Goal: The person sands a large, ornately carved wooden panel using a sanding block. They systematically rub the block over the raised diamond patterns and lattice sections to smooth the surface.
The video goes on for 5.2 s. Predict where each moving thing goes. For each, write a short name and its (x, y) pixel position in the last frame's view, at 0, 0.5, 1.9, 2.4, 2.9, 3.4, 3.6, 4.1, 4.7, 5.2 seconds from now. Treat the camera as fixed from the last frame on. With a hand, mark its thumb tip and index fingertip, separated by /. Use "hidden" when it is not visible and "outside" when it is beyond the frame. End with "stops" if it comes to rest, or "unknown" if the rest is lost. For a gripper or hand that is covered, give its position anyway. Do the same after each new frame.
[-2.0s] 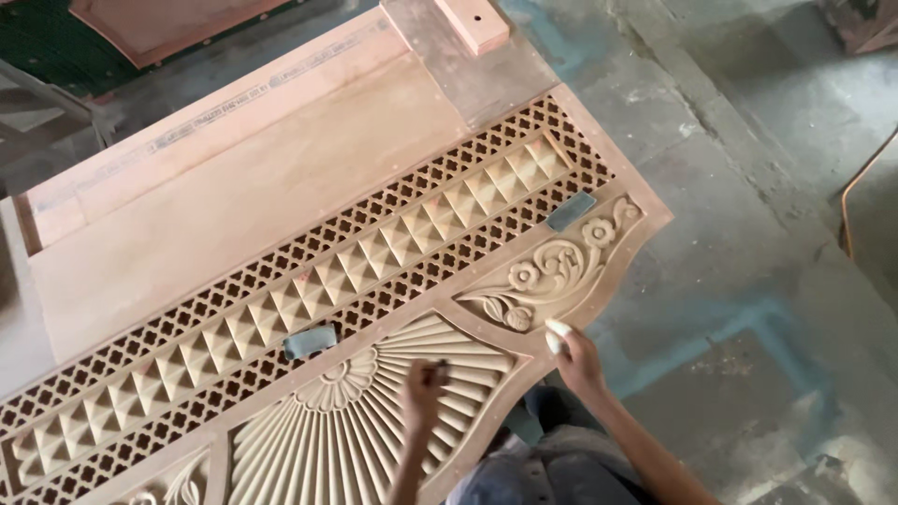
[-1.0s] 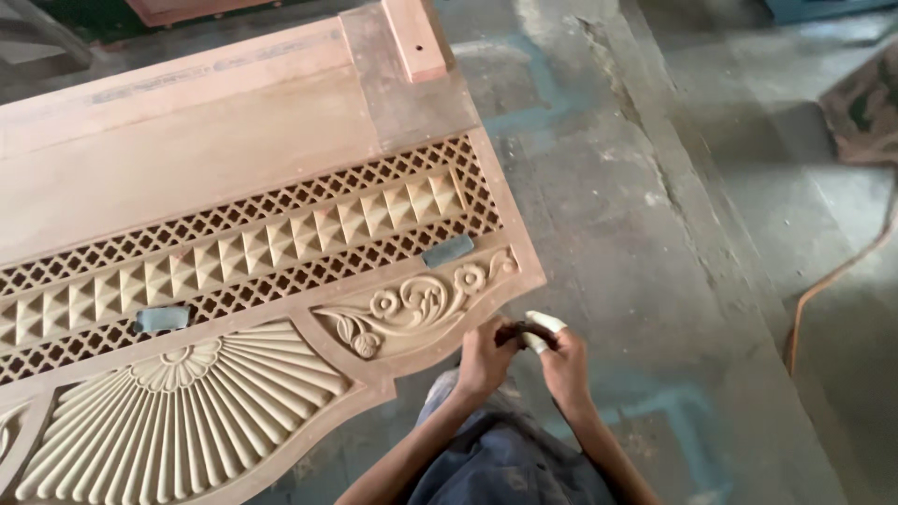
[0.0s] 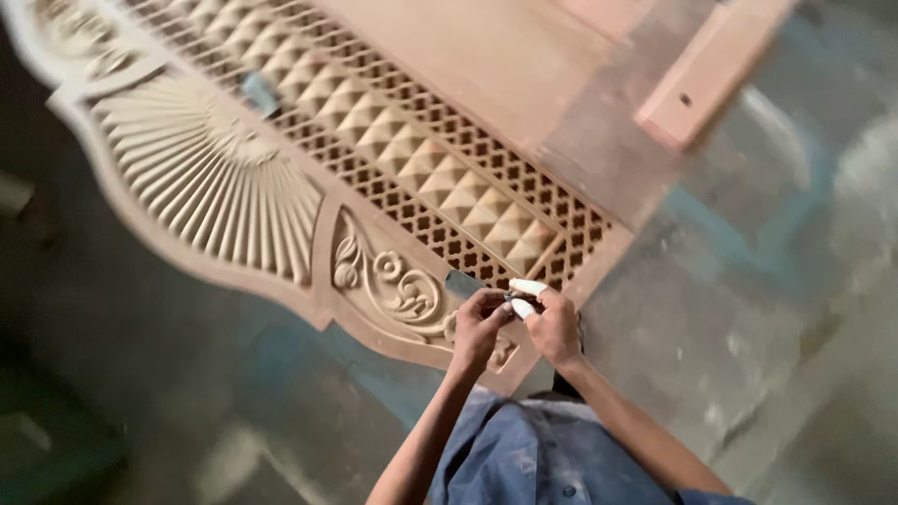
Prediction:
small dark folded sandpaper piece: (516, 297) (523, 317) (545, 261) (556, 268) (582, 273) (569, 273) (555, 269) hidden hidden hidden
left hand: (510, 305)/(510, 297) (518, 317)/(516, 308) (507, 321)/(506, 315) (557, 271)/(550, 267) (585, 286)/(573, 282) (565, 284)/(561, 278) (554, 280)/(543, 276) (535, 301)/(523, 303) (539, 304)/(528, 305) (539, 304)/(531, 305)
right hand: (518, 301)/(516, 282) (536, 318)/(517, 307) (545, 256)/(530, 258) (561, 268)/(536, 259) (590, 268)/(566, 270) (576, 271)/(556, 275) (559, 271)/(539, 270) (556, 265)/(535, 264) (556, 274)/(543, 269) (554, 265)/(536, 263)

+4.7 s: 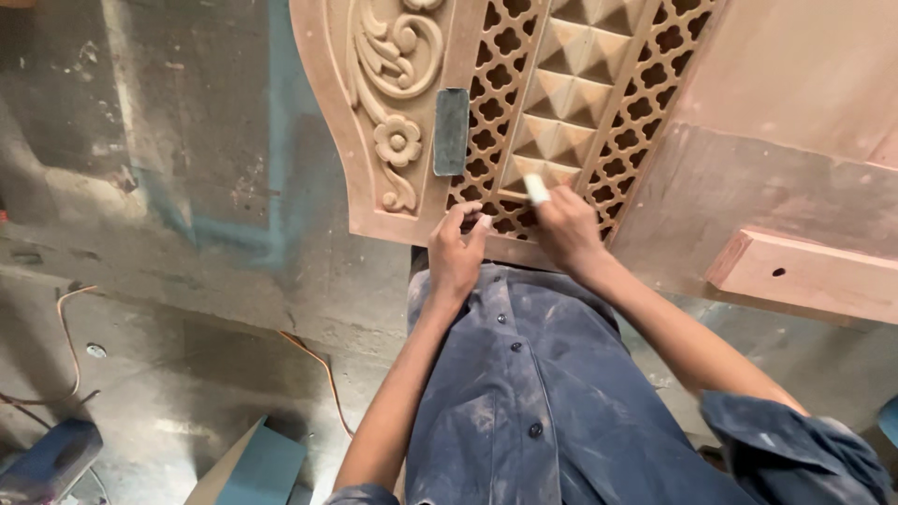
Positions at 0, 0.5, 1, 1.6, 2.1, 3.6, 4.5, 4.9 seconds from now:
left hand: (485, 219)/(478, 206) (485, 217)/(479, 207) (483, 220)/(479, 211) (482, 218)/(480, 213) (479, 220)/(477, 215) (491, 196)/(491, 191) (477, 202)/(475, 196) (477, 198)/(475, 193)
right hand: (527, 211)/(526, 196) (536, 206)/(531, 185) (521, 211)/(519, 192) (545, 211)/(538, 195) (534, 216)/(528, 202) (599, 196)/(601, 174) (525, 204)/(519, 179) (532, 198)/(522, 181)

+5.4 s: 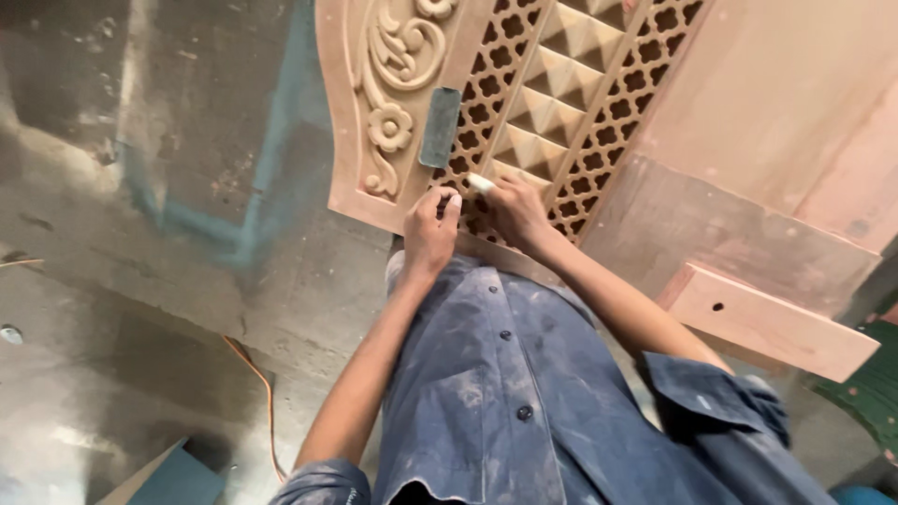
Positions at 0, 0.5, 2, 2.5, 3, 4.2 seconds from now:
left hand: (455, 195)/(455, 193) (469, 197)/(469, 195) (456, 199)/(461, 203) (457, 202)/(462, 206) (474, 200)/(476, 202) (504, 204)/(496, 194)
right hand: (497, 206)/(495, 197) (489, 203)/(482, 185) (515, 213)/(510, 197) (512, 209)/(503, 192) (523, 201)/(521, 178) (530, 213)/(532, 182)

